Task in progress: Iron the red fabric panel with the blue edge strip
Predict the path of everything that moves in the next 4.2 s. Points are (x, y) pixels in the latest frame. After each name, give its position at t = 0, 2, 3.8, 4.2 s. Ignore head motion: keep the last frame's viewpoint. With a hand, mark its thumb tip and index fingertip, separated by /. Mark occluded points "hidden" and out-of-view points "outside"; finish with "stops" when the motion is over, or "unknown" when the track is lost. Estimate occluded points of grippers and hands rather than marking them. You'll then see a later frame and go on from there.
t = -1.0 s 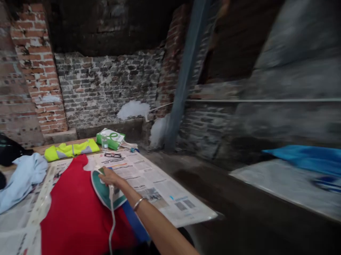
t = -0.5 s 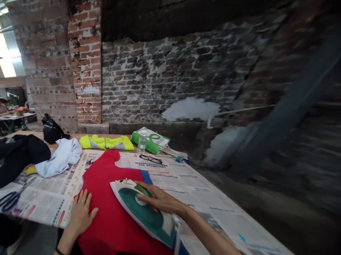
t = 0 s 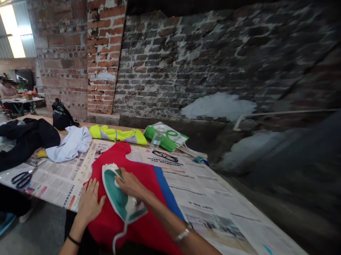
green and white iron: hidden (158, 187) (158, 199) (141, 176)
left hand: (102, 195)/(99, 183) (135, 211)/(132, 194) (131, 205)/(129, 190) (135, 202)/(136, 194)

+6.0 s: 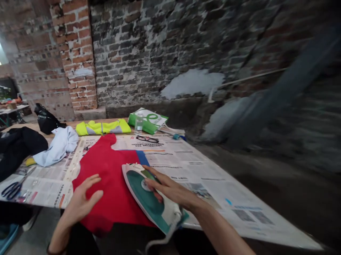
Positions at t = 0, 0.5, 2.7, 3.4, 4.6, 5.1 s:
green and white iron: (151, 197) (115, 189) (110, 203) (149, 179) (135, 183) (130, 181)
left hand: (96, 187)/(96, 178) (90, 182)/(90, 174) (71, 173)/(73, 164) (79, 173)/(79, 168) (88, 179)/(88, 173) (92, 173)/(93, 167)
right hand: (144, 179)/(142, 166) (107, 173)/(108, 162) (105, 196)/(94, 182) (137, 160)/(143, 153) (127, 169)/(123, 159) (121, 170)/(117, 159)

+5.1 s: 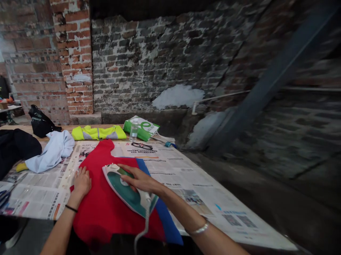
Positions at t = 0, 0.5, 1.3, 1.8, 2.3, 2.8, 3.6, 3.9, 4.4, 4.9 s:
green and white iron: (129, 188) (140, 178) (132, 170) (138, 193) (126, 179) (128, 179) (144, 196) (139, 176) (138, 199) (138, 199)
right hand: (120, 177)/(116, 165) (133, 161)/(133, 154) (128, 156)/(128, 150) (130, 175)/(128, 166) (121, 162)/(122, 154) (121, 162)/(123, 156) (136, 173)/(136, 166) (134, 158)/(137, 154) (129, 178)/(128, 172) (128, 175)/(127, 169)

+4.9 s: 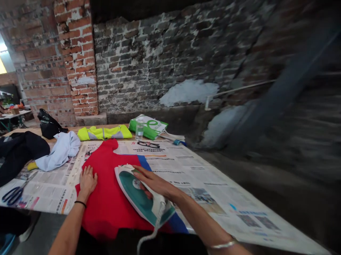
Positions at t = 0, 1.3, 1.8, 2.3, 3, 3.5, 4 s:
green and white iron: (143, 195) (151, 188) (130, 171) (151, 176) (157, 191) (162, 206) hidden
left hand: (95, 173)/(93, 167) (107, 164)/(106, 158) (101, 168)/(97, 161) (101, 168)/(98, 161) (101, 168)/(98, 161) (108, 186)/(107, 175) (101, 197)/(95, 184)
right hand: (133, 171)/(132, 166) (141, 165)/(141, 161) (123, 155)/(123, 152) (146, 156)/(147, 153) unknown

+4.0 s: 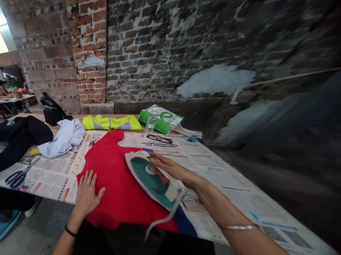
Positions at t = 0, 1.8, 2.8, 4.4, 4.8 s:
green and white iron: hidden (107, 163) (115, 189) (142, 158) (163, 196)
left hand: (102, 188)/(97, 175) (90, 179)/(89, 171) unknown

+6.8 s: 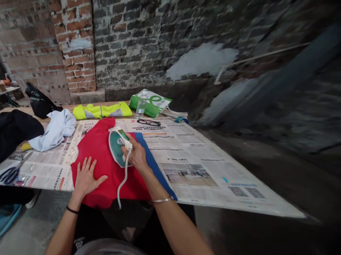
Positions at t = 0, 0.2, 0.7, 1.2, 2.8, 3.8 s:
green and white iron: (119, 147) (134, 170) (139, 148) (142, 181) (131, 183) (142, 152)
right hand: (123, 148)/(123, 135) (141, 173)/(141, 156) (143, 146)/(147, 135) (150, 183)/(149, 165) (145, 183)/(134, 167) (146, 148)/(147, 146)

